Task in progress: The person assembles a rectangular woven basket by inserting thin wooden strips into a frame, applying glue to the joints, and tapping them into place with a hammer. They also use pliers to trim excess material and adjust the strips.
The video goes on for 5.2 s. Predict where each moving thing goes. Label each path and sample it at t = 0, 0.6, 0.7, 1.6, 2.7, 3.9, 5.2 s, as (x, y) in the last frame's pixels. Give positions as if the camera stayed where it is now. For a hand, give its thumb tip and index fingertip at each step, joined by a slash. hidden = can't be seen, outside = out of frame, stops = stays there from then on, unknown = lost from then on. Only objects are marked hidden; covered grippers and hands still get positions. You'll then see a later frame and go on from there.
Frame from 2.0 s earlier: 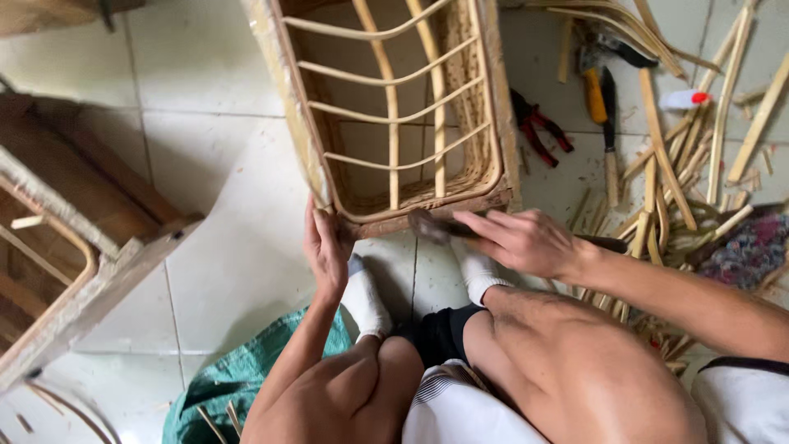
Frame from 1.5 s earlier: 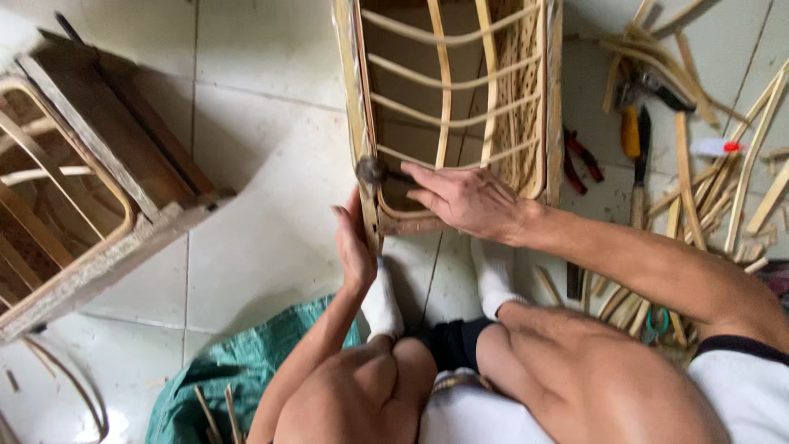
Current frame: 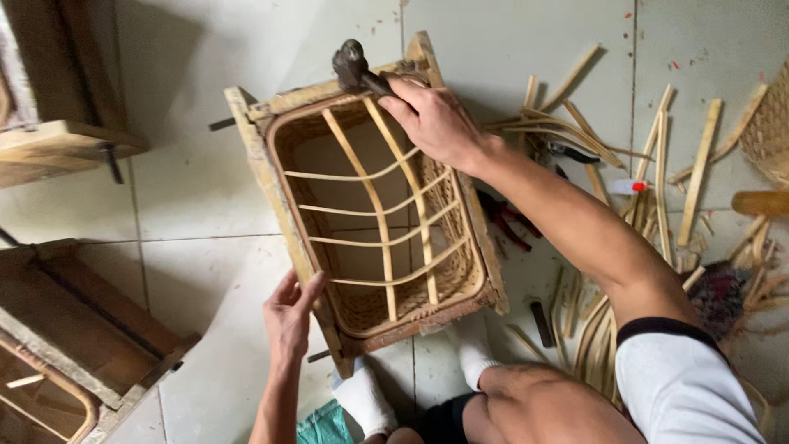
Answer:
hammer: (376, 84) (436, 79) (446, 72) (457, 92) (482, 156) (500, 233) (404, 349)
left hand: (319, 278)/(310, 259) (315, 284)/(302, 266) (314, 285)/(302, 267) (387, 348)/(385, 319) (374, 355)/(392, 330) (369, 341)/(344, 320) (275, 331)/(308, 297)
right hand: (392, 100)/(387, 97) (444, 92)/(443, 70) (457, 93)/(454, 73) (467, 111)/(457, 108) (489, 176)/(483, 159) (506, 247)/(496, 231) (411, 353)/(389, 330)

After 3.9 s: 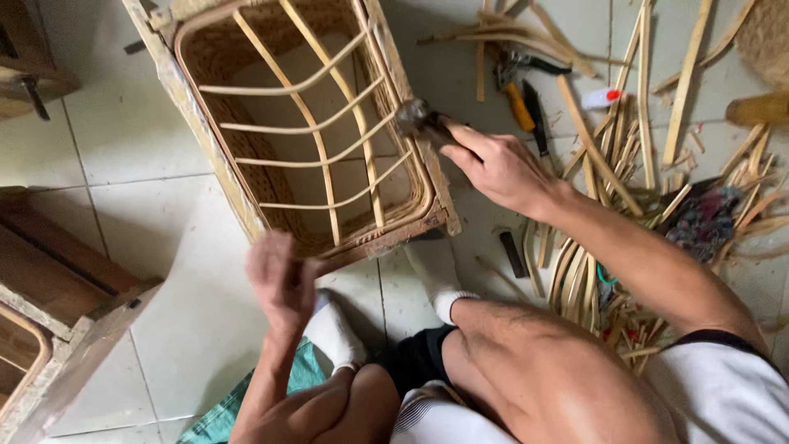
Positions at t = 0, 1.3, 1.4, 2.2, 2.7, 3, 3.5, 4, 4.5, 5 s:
hammer: (441, 131) (345, 258) (320, 269) (493, 230) (486, 238) stops
small glue bottle with red cap: (600, 99) (600, 99) (600, 99) (600, 99) (600, 99) (593, 99) (470, 30) (272, 2) outside outside
left hand: (314, 256)/(281, 230) (220, 250)/(260, 221) (221, 249)/(262, 220) (336, 261)/(318, 239) (334, 278)/(318, 255) (326, 274)/(314, 253) (251, 195)/(231, 170) stops
right hand: (451, 150)/(442, 135) (357, 267)/(331, 242) (339, 280)/(311, 251) (495, 245)/(502, 230) (580, 128)/(605, 118) (569, 75)/(594, 64) (451, 55)/(461, 17) (284, 19)/outside (266, 2)/outside outside

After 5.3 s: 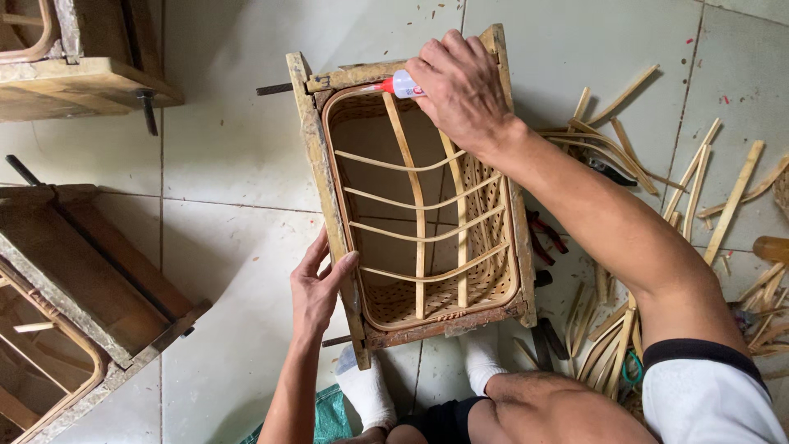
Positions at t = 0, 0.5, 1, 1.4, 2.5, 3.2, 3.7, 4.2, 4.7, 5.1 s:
small glue bottle with red cap: (402, 85) (441, 82) (467, 80) (480, 79) (510, 167) (511, 166) (515, 206) (522, 250) (524, 277) (526, 306)
left hand: (353, 257)/(328, 225) (351, 260)/(326, 227) (349, 263)/(325, 228) (347, 264)/(324, 231) stops
right hand: (414, 91)/(415, 69) (447, 87)/(453, 67) (478, 82)/(483, 65) (488, 82)/(495, 65) (512, 165)/(502, 179) (513, 163)/(501, 179) (520, 209)/(507, 217) (523, 251)/(514, 260) (524, 278)/(515, 284) (525, 306)/(521, 316)

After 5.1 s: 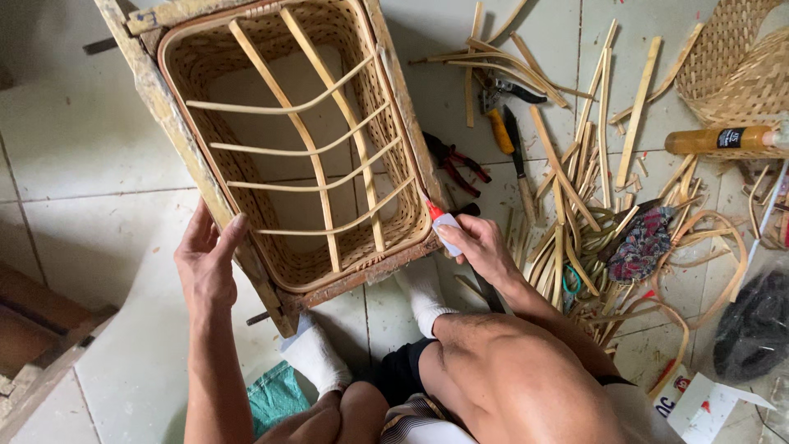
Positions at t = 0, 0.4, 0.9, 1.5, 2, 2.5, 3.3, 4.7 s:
small glue bottle with red cap: (445, 229) (458, 264) (442, 243) (424, 246) (395, 253) (377, 258) (354, 264) (242, 158)
left hand: (241, 222)/(213, 191) (236, 225)/(218, 200) (294, 292)/(256, 260) (293, 289)/(256, 260) (296, 289)/(256, 254) (297, 287)/(257, 250) (292, 286)/(259, 250) (279, 276)/(261, 246)
right hand: (444, 229)/(446, 242) (457, 267)/(457, 275) (450, 256)/(445, 225) (434, 256)/(428, 230) (404, 261)/(395, 238) (385, 266)/(374, 241) (363, 267)/(353, 246) (243, 144)/(225, 144)

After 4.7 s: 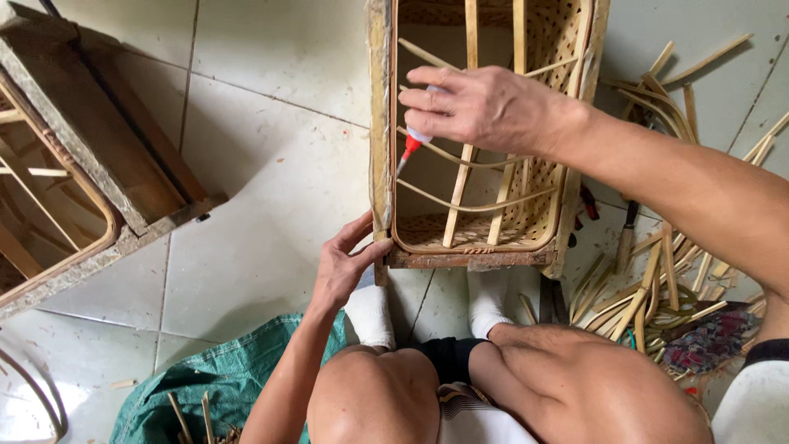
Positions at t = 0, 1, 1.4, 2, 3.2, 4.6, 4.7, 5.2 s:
small glue bottle with red cap: (420, 128) (404, 112) (405, 76) (413, 26) outside (467, 83) (454, 152) (416, 124)
right hand: (427, 116)/(413, 110) (407, 99)/(397, 92) (407, 55)/(405, 51) (412, 0)/outside outside (473, 93)/(477, 70) (462, 139)/(461, 131) (415, 123)/(407, 112)

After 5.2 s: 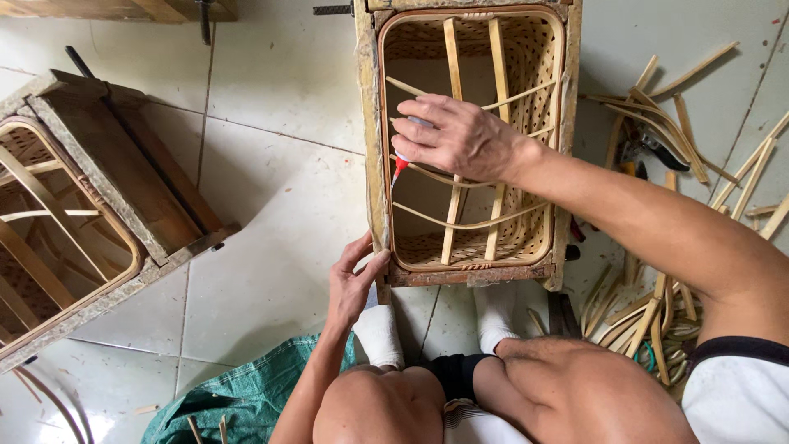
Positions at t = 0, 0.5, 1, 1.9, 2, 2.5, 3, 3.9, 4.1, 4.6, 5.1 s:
small glue bottle with red cap: (408, 148) (396, 139) (429, 61) (554, 201) (554, 201) (559, 161) (556, 203) (515, 281) (485, 277) (551, 282) (575, 269)
left hand: (384, 256)/(376, 230) (386, 257)/(378, 228) (384, 259)/(378, 232) (347, 222)/(359, 202) (348, 221)/(359, 203) (347, 221)/(361, 200) (337, 222)/(360, 204) (325, 223)/(358, 205) (316, 222)/(358, 202) (312, 226)/(357, 204) (317, 219)/(359, 202)
right hand: (407, 147)/(399, 137) (392, 122)/(389, 117) (437, 47)/(435, 35) (561, 201)/(548, 209) (561, 200)/(548, 209) (567, 164)/(552, 165) (550, 215)/(550, 198) (520, 294)/(518, 266) (499, 292)/(493, 263) (555, 297)/(558, 268) (565, 284)/(578, 254)

